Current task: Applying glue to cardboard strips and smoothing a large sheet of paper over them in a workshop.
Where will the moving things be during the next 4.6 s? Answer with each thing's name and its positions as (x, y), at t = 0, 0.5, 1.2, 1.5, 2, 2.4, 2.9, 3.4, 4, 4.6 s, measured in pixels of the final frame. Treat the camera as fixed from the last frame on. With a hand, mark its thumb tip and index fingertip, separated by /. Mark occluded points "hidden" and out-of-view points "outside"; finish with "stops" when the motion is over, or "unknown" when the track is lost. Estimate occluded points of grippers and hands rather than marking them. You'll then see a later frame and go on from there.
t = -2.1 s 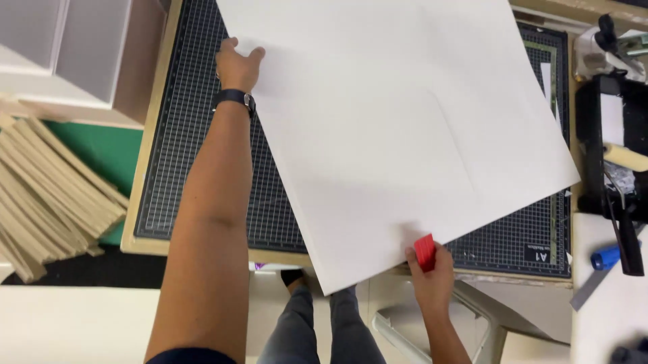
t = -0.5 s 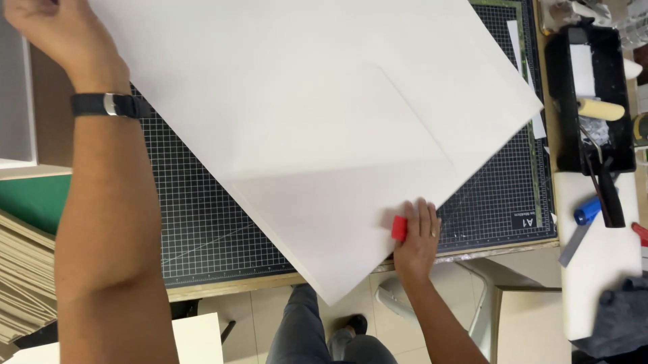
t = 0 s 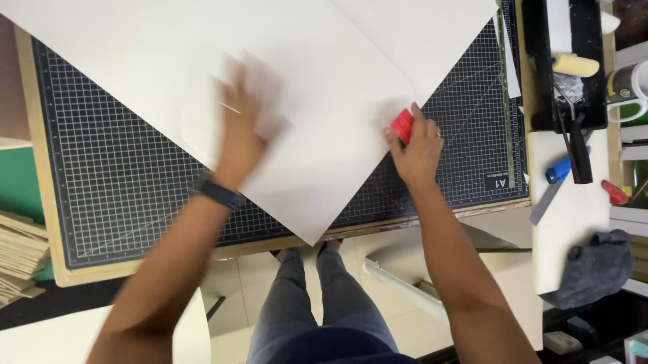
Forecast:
large white paper sheet: (283, 66) (318, 113) stops
red plastic squeegee: (403, 126) (371, 137) (331, 186) (320, 213) (371, 130) (425, 77) (418, 120) (410, 131) (357, 197) (339, 220)
left hand: (288, 132)/(285, 92) (333, 155)/(331, 125) (316, 177)/(314, 146) (318, 176)/(315, 145) (316, 178)/(316, 148) (318, 177)/(318, 146) (364, 130)/(360, 99) stops
right hand: (393, 132)/(416, 109) (371, 149)/(375, 131) (338, 191)/(336, 176) (324, 218)/(322, 198) (379, 137)/(379, 121) (425, 85)/(434, 63) (426, 110)/(416, 115) (412, 123)/(407, 126) (363, 189)/(356, 190) (342, 217)/(333, 221)

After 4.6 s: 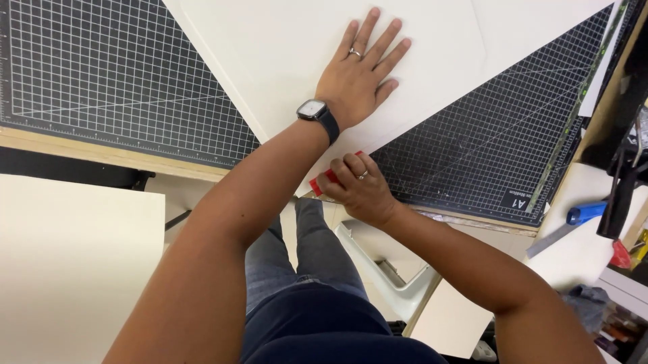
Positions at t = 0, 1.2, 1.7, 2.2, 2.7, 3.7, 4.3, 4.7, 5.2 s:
red plastic squeegee: (330, 178) (314, 174) (356, 131) (489, 54) (483, 68) (341, 141) (335, 142) (327, 151) (330, 138)
left hand: (399, 80)/(409, 38) (329, 90)/(340, 49) (333, 93)/(338, 50) (336, 94)/(345, 52) (430, 104)/(447, 66) (330, 64)/(333, 19) (329, 65)/(329, 20) stops
right hand: (334, 175)/(323, 176) (321, 183)/(326, 161) (370, 150)/(366, 120) (482, 71)/(508, 42) (482, 81)/(501, 53) (359, 150)/(356, 122) (344, 161)/(346, 130) (334, 174)/(334, 142) (349, 156)/(343, 125)

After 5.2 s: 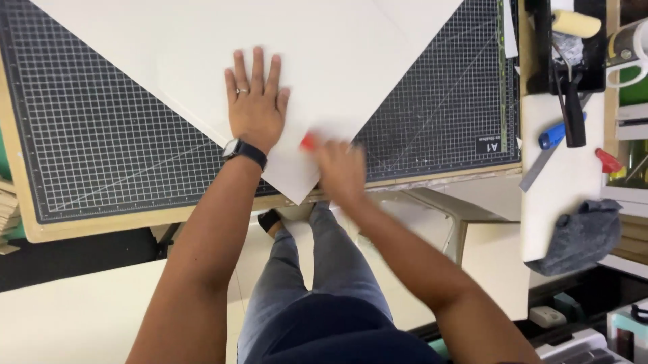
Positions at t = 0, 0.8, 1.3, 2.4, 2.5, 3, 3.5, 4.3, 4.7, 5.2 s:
red plastic squeegee: (310, 144) (372, 68) outside (183, 68) (156, 53) (137, 31) outside (366, 29) (322, 99) (378, 20)
left hand: (287, 88)/(278, 55) (260, 22)/outside (279, 65)/(246, 39) (279, 86)/(252, 70) (278, 86)/(251, 69) (280, 92)/(257, 79) (276, 83)/(247, 49) (279, 84)/(248, 59) (280, 86)/(249, 60) (301, 79)/(269, 50)
right hand: (331, 154)/(316, 130) (379, 75)/(373, 57) outside (193, 56)/(163, 45) (171, 52)/(141, 44) (154, 35)/(126, 17) outside (371, 47)/(369, 23) (344, 99)/(335, 86) (367, 26)/(377, 4)

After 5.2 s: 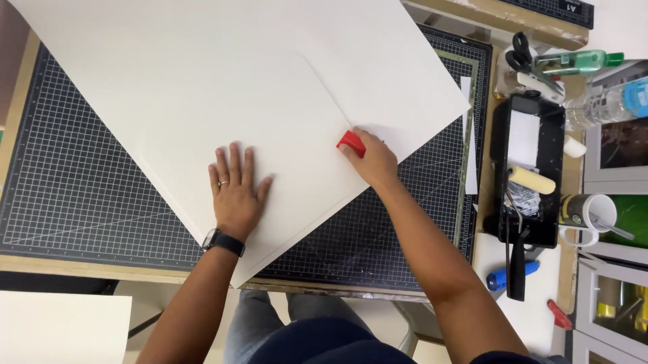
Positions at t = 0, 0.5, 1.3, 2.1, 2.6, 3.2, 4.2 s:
large white paper sheet: (241, 96) (243, 94) (251, 116) stops
red plastic squeegee: (351, 144) (359, 143) (344, 194) (291, 79) (282, 88) (277, 80) (273, 81)
left hand: (270, 178)/(248, 149) (240, 207)/(214, 181) (289, 185)/(275, 154) (294, 166)/(278, 136) stops
right hand: (339, 147)/(354, 130) (341, 153)/(363, 128) (332, 212)/(338, 177) (295, 83)/(296, 75) (282, 92)/(285, 80) (280, 80)/(282, 74) (279, 92)/(279, 80)

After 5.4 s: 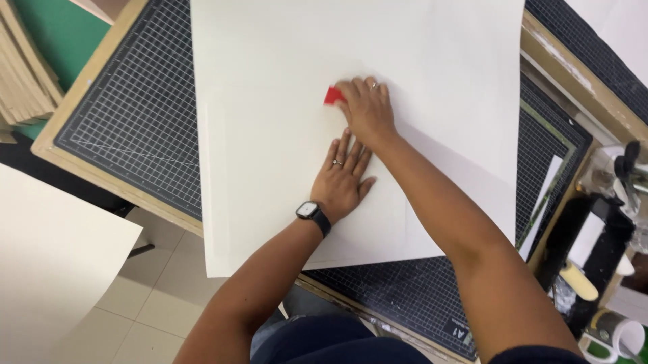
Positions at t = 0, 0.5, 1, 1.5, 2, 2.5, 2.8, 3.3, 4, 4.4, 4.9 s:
red plastic squeegee: (334, 96) (285, 80) (394, 119) (411, 79) (405, 65) (414, 67) (373, 95) (341, 85) (241, 96) (224, 99) (230, 90)
left hand: (376, 182)/(371, 149) (366, 179)/(365, 165) (375, 180)/(376, 146) (375, 180)/(376, 146) (374, 179)/(375, 145) (373, 179)/(374, 145) (373, 182)/(375, 148) (305, 158)/(288, 121) stops
right hand: (337, 106)/(338, 89) (290, 89)/(291, 76) (400, 122)/(401, 105) (410, 71)/(419, 77) (403, 68)/(414, 69) (417, 79)/(420, 55) (374, 103)/(378, 85) (343, 92)/(344, 73) (248, 92)/(237, 81) (238, 94)/(227, 84) (235, 78)/(229, 79)

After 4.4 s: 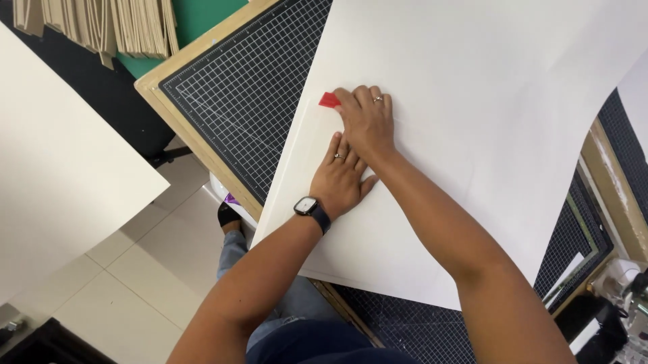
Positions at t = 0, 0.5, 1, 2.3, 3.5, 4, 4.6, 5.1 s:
large white paper sheet: (446, 131) (446, 131) (446, 131) (446, 131) (446, 131) (446, 131) (416, 212) (439, 214)
red plastic squeegee: (330, 100) (336, 93) (329, 87) (340, 258) (440, 303) (293, 251) (419, 295) (441, 269)
left hand: (379, 176)/(374, 140) (379, 176)/(378, 138) (379, 175)/(377, 137) (379, 208)/(395, 175) (388, 207)/(401, 169) (393, 194)/(406, 161) (260, 232)/(252, 210) (302, 232)/(292, 213)
right hand: (344, 100)/(340, 88) (346, 85)/(340, 83) (347, 66)/(332, 83) (347, 272)/(359, 254) (432, 305)/(455, 300) (301, 264)/(313, 242) (422, 292)/(436, 293) (437, 266)/(458, 261)

